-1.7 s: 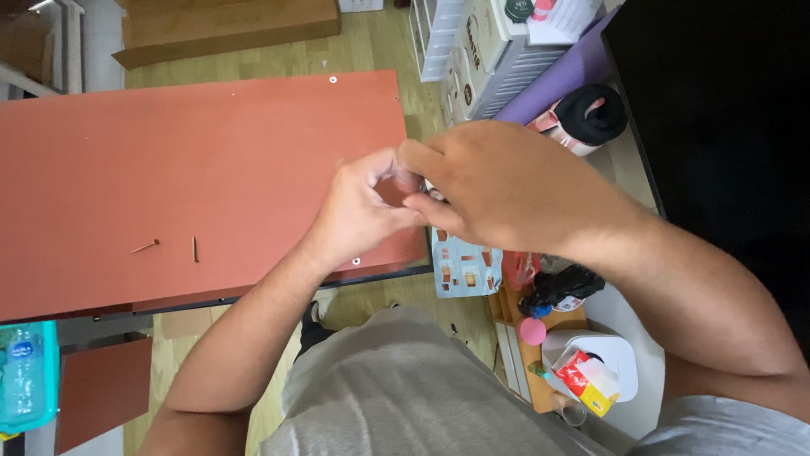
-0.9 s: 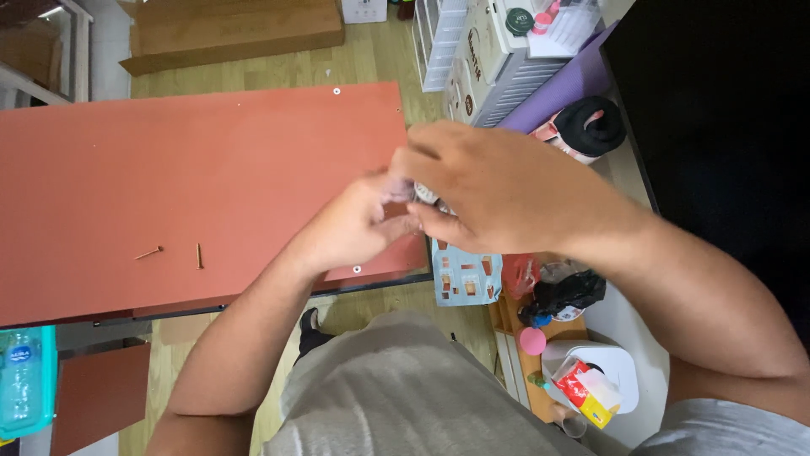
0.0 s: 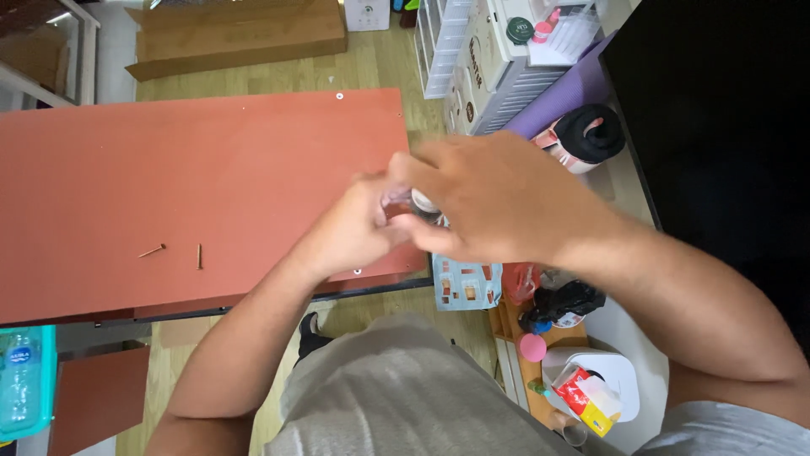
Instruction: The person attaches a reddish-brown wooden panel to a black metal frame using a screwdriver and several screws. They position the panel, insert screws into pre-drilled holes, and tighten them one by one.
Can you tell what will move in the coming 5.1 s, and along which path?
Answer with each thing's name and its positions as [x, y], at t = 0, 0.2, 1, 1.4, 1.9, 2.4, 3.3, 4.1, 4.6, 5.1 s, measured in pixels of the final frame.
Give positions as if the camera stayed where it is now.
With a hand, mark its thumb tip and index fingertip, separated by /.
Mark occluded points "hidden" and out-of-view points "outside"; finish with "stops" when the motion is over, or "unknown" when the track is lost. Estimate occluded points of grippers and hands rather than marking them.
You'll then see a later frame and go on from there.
stars-and-stripes screwdriver: [424, 201] [424, 200] [427, 193] [429, 200] [433, 189] [433, 195] [446, 192] [499, 172] [449, 70] [443, 68]
left hand: [424, 232]/[436, 195] [435, 224]/[419, 186] [432, 220]/[421, 178] [431, 225]/[427, 186] [418, 220]/[439, 200] [440, 222]/[421, 193] [420, 237]/[421, 226] [414, 250]/[418, 229] [409, 264]/[423, 239] [429, 263]/[419, 250]
right hand: [395, 233]/[398, 182] [411, 220]/[416, 182] [415, 206]/[417, 168] [420, 213]/[416, 170] [409, 217]/[414, 157] [419, 214]/[423, 174] [427, 211]/[447, 163] [501, 168]/[522, 127] [447, 47]/[470, 19] [435, 50]/[459, 20]

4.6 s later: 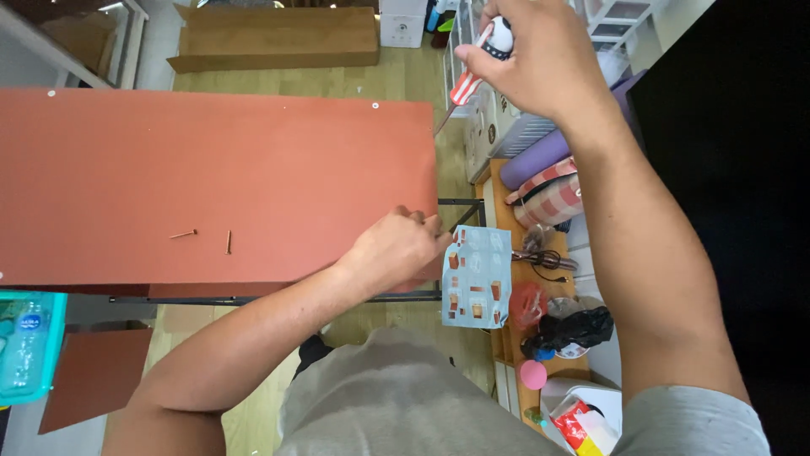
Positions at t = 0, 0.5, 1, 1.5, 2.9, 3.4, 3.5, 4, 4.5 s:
stars-and-stripes screwdriver: [471, 79] [464, 76] [461, 79] [455, 89] hidden hidden hidden [465, 96] [468, 94]
left hand: [415, 264]/[431, 240] [435, 264]/[426, 250] [426, 257]/[440, 240] [446, 258]/[435, 261] [442, 254]/[421, 245] [454, 255]/[430, 267] [448, 256]/[421, 269] [325, 242]/[312, 238] [415, 164]/[412, 149]
right hand: [470, 56]/[494, 31] [457, 58]/[482, 31] [453, 63]/[481, 32] [443, 63]/[483, 43] unknown

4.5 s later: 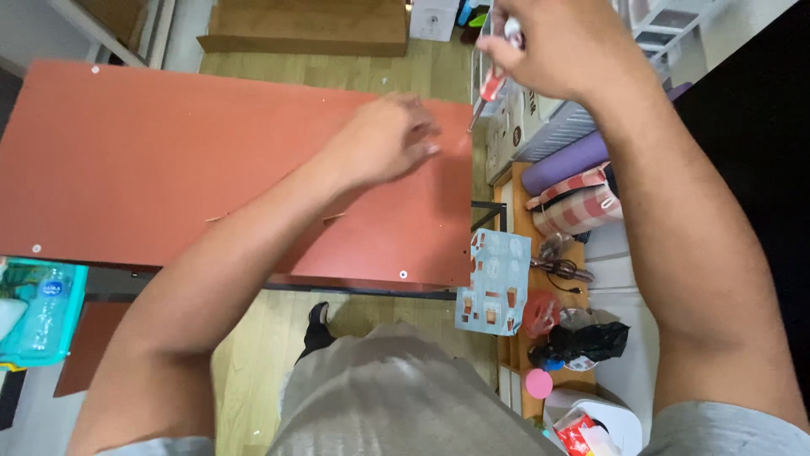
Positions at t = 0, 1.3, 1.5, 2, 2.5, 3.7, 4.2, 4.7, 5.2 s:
stars-and-stripes screwdriver: [495, 79] [486, 70] [487, 70] [481, 62] [484, 53] [464, 46] [472, 39] [467, 40] [475, 36]
left hand: [433, 151]/[431, 134] [464, 131]/[457, 113] [466, 132]/[456, 113] [464, 125]/[456, 108] [455, 117]/[447, 98] [450, 107]/[438, 95] [448, 108]/[445, 95] [452, 100]/[440, 87] [450, 101]/[442, 88]
right hand: [486, 53]/[512, 28] [478, 51]/[486, 19] [479, 48]/[491, 24] [462, 37]/[488, 11] [471, 30]/outside [449, 9]/outside [456, 16]/outside outside [455, 7]/outside

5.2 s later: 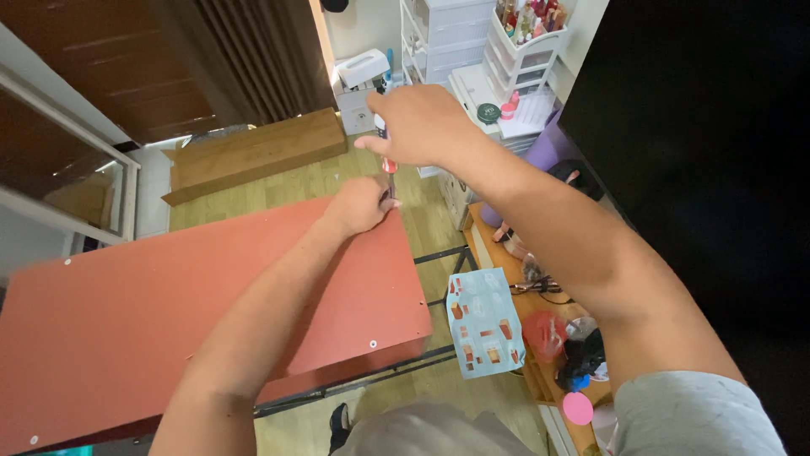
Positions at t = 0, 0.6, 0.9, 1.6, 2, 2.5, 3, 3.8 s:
stars-and-stripes screwdriver: [389, 161] [386, 160] [383, 161] [402, 139] [560, 229] [571, 356] [581, 377] [675, 333]
left hand: [395, 204]/[386, 196] [382, 204]/[387, 201] [394, 204]/[387, 198] [394, 206]/[386, 201] [397, 217]/[393, 211] [410, 218]/[392, 225] [405, 222]/[404, 225] [296, 325]/[294, 318]
right hand: [366, 147]/[374, 111] [383, 166]/[372, 134] [378, 151]/[371, 127] [393, 135]/[402, 104] [567, 204]/[572, 193] [585, 337]/[589, 328] [594, 359]/[597, 354] [709, 302]/[680, 321]

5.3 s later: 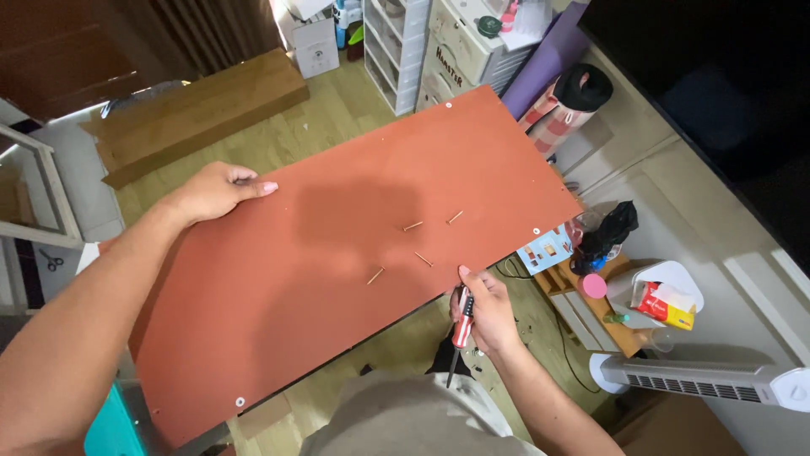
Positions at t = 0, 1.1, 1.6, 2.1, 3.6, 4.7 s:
reddish-brown wooden panel: [339, 247] [342, 232] [346, 220] [360, 235] [390, 336] [411, 307]
stars-and-stripes screwdriver: [462, 329] [460, 313] [466, 286] [482, 264] [410, 162] [371, 160]
left hand: [271, 190]/[262, 192] [272, 173]/[257, 172] [258, 166]/[247, 173] [248, 202]/[228, 212] [302, 413]/[318, 409] [419, 373]/[426, 367]
right hand: [467, 269]/[459, 288] [468, 253]/[461, 272] [467, 229]/[462, 248] [471, 210]/[468, 226] [347, 149]/[363, 160] [316, 178]/[326, 183]

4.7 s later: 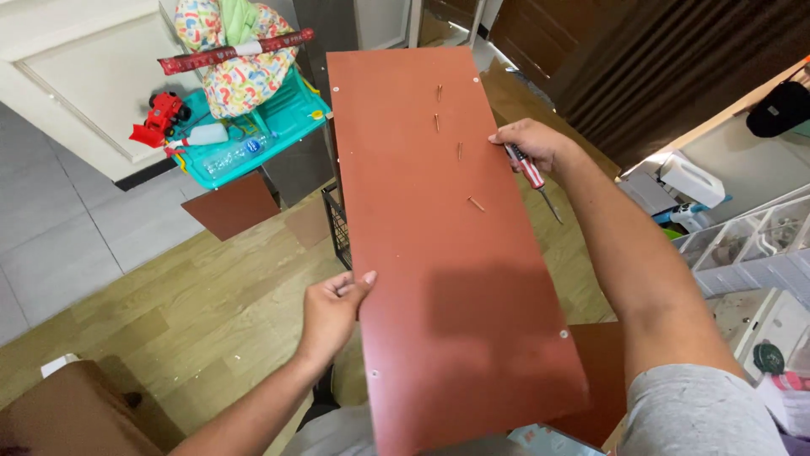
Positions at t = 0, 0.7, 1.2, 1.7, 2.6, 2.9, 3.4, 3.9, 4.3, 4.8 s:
reddish-brown wooden panel: [437, 209] [463, 222] [463, 225] [467, 229] [396, 188] [391, 185] [428, 219] [428, 202] stops
stars-and-stripes screwdriver: [532, 175] [553, 155] [544, 146] [545, 153] [486, 130] [448, 108] [497, 142] [492, 135] stops
left hand: [371, 276]/[377, 286] [452, 326]/[449, 326] [484, 337]/[484, 332] [491, 341]/[491, 340] [427, 316]/[423, 317] [396, 302]/[394, 300] [433, 320]/[424, 330] [432, 317]/[428, 319] stops
right hand: [492, 138]/[491, 149] [499, 130]/[503, 138] [488, 131]/[485, 135] [492, 138]/[487, 142] [438, 116]/[452, 125] [405, 99]/[420, 105] [450, 127]/[458, 137] [451, 120]/[460, 128] stops

